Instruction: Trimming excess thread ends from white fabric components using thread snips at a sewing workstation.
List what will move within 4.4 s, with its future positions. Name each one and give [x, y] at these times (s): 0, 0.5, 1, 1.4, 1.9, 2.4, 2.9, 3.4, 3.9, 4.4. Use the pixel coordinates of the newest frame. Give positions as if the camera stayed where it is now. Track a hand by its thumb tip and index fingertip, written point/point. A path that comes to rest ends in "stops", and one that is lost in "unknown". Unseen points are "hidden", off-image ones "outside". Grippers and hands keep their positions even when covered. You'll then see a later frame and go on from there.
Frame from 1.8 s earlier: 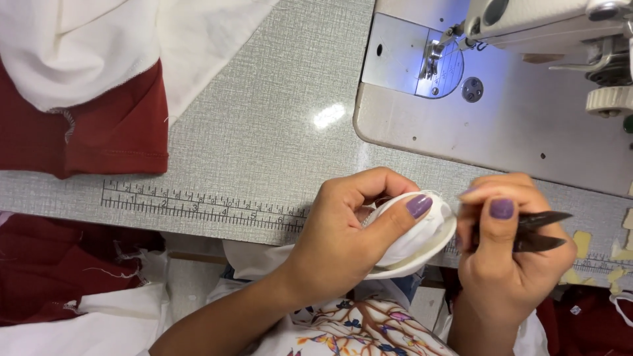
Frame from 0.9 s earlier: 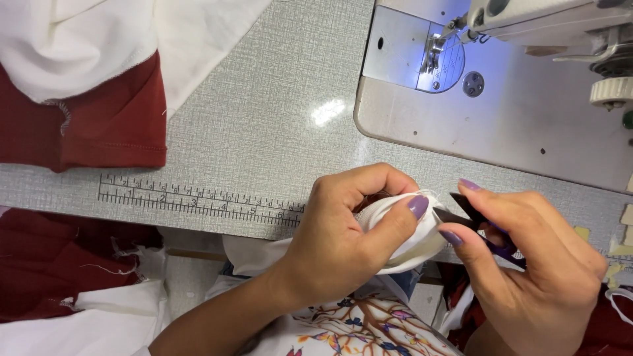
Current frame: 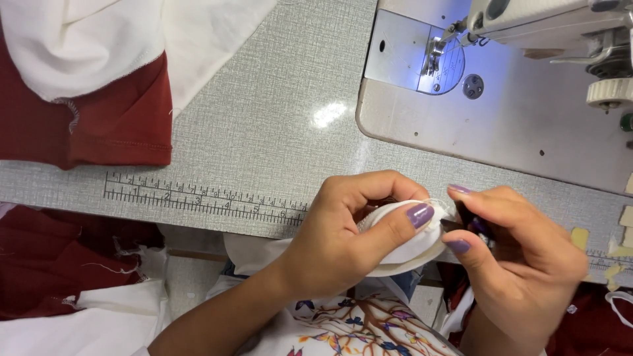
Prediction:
purple thread snips with black blades: [471, 225] [470, 228] [450, 212] [481, 221] [491, 227] [482, 241] [474, 238] [482, 232] [488, 224] [479, 239]
left hand: [426, 213]/[428, 220] [420, 203]/[420, 216] [417, 198]/[419, 207] [416, 198]/[423, 195] [413, 200]/[413, 188] [419, 206]/[424, 200] [403, 194]/[410, 198] [403, 198]/[406, 203] [402, 205]/[404, 209] [402, 209]/[404, 214]
right hand: [449, 235]/[462, 195] [442, 217]/[476, 201] [454, 209]/[458, 203] [436, 220]/[436, 187] [447, 205]/[446, 202] [440, 209]/[435, 213] [419, 220]/[424, 211] [433, 212]/[428, 212] [444, 215]/[435, 214] [425, 222]/[429, 217]

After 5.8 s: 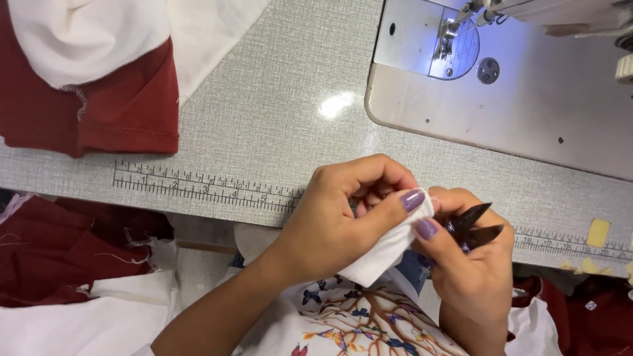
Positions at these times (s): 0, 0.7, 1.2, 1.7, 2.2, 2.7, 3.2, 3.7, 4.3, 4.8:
white fabric piece: [388, 247] [352, 268] [381, 246] [416, 218] [381, 267] [410, 283] [408, 252] [404, 266] [408, 276] [384, 304]
purple thread snips with black blades: [463, 231] [406, 263] [440, 243] [483, 218] [475, 256] [511, 254] [487, 255] [486, 268] [495, 321] [452, 303]
left hand: [418, 199]/[418, 202] [351, 242]/[344, 251] unknown
right hand: [423, 222]/[423, 212] [368, 250]/[374, 245] unknown

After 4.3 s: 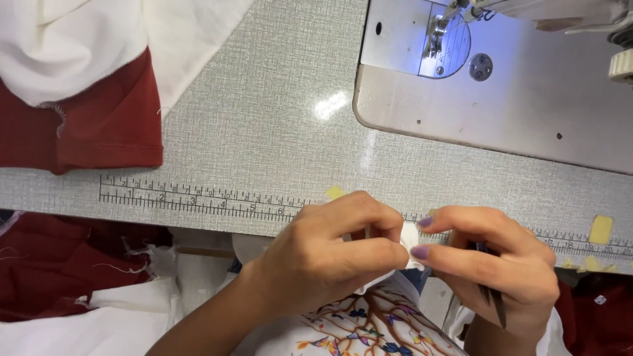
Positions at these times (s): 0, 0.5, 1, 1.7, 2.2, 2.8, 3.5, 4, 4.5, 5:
white fabric piece: [404, 242] [381, 269] [392, 308] [436, 305] [413, 255] [392, 236] [412, 219] [416, 220] [408, 226] [408, 231]
purple thread snips with black blades: [490, 282] [447, 266] [422, 267] [456, 278] [483, 286] [455, 261] [513, 229] [471, 286] [429, 316] [505, 246]
left hand: [403, 247]/[398, 258] [376, 291]/[367, 284] [387, 321]/[371, 316] [432, 260]/[444, 283] [410, 231]/[425, 217] [398, 201]/[416, 197] [410, 234]/[428, 203] [403, 252]/[439, 225] [406, 220]/[418, 217] [410, 252]/[423, 230]
right hand: [425, 251]/[418, 254] [405, 277]/[392, 244] [398, 298]/[365, 282] [460, 278]/[467, 264] [422, 231]/[421, 229] [407, 208]/[404, 209] [496, 239]/[516, 198] [433, 239]/[420, 233] [407, 268]/[395, 263] [479, 257]/[500, 210]

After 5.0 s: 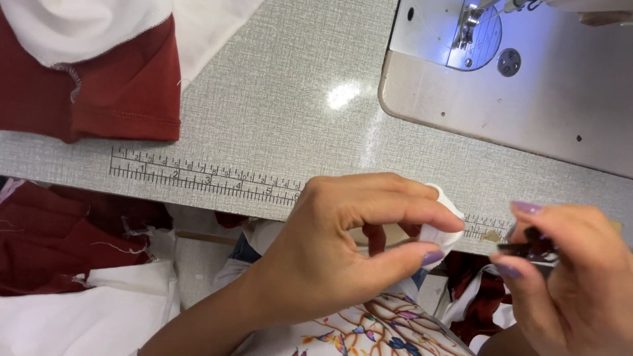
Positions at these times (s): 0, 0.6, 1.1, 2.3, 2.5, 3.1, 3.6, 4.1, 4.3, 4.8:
white fabric piece: [442, 225] [450, 225] [462, 230] [493, 176] [494, 175] [501, 182] [488, 234] [485, 243] [482, 239] [481, 240]
purple thread snips with black blades: [530, 247] [516, 257] [522, 268] [536, 220] [537, 220] [530, 229] [528, 256] [525, 261] [527, 253] [524, 252]
left hand: [442, 247]/[460, 226] [436, 262]/[475, 242] [451, 265]/[477, 262] [462, 223]/[517, 204] [466, 218]/[518, 200] [465, 228]/[511, 223] [478, 264]/[535, 237] [473, 265]/[534, 243] [468, 260]/[531, 236] [472, 261]/[537, 237]
right hand: [501, 257]/[526, 210] [497, 257]/[501, 235] [499, 288]/[499, 246] [504, 222]/[519, 199] [510, 216]/[519, 199] [516, 224]/[512, 207] [527, 260]/[532, 245] [519, 244]/[557, 309] [527, 256]/[519, 227] [522, 257]/[514, 230]

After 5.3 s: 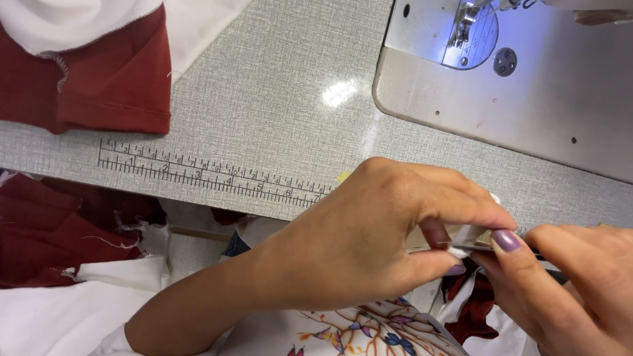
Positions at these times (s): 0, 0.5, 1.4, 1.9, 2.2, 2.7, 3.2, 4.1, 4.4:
white fabric piece: [465, 237] [453, 216] [437, 197] [431, 201] [430, 209] [428, 214] [442, 194] [465, 196] [468, 194]
purple thread snips with black blades: [514, 251] [582, 293] [495, 247] [485, 260] [493, 248] [522, 229] [502, 278] [465, 268] [467, 268]
left hand: [457, 260]/[516, 230] [447, 242]/[497, 192] [433, 207]/[446, 191] [421, 213]/[448, 198] [424, 193]/[453, 196] [410, 210]/[445, 201] [447, 197]/[458, 189] [447, 206]/[477, 193] [448, 203]/[477, 190]
right hand: [490, 251]/[506, 227] [489, 301]/[541, 239] [439, 218]/[438, 214] [444, 221]/[437, 211] [438, 202]/[463, 199] [497, 196]/[495, 200] [522, 295]/[484, 255] [490, 255]/[442, 233] [494, 258]/[451, 234]

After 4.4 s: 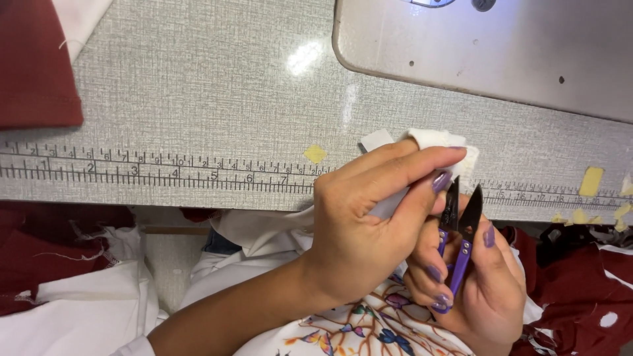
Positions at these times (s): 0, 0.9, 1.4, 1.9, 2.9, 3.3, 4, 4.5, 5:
white fabric piece: [450, 158] [456, 162] [456, 164] [462, 164] [456, 175] [454, 178] [463, 180] [469, 180] [471, 182]
purple thread snips with black blades: [455, 240] [468, 239] [460, 242] [464, 238] hidden hidden [466, 255] stops
left hand: [428, 171]/[460, 153] [432, 175]/[460, 157] [436, 176]/[461, 158] [440, 176]/[468, 168] [453, 190]/[472, 157] [457, 190]/[418, 171] [467, 189]/[422, 179] stops
right hand: [483, 225]/[435, 204] [498, 225]/[448, 207] [490, 229]/[436, 210] [491, 227]/[445, 208] [470, 190]/[468, 186] [483, 199]/[473, 203] [502, 238]/[428, 237] [497, 237]/[435, 239] [492, 246]/[439, 234]

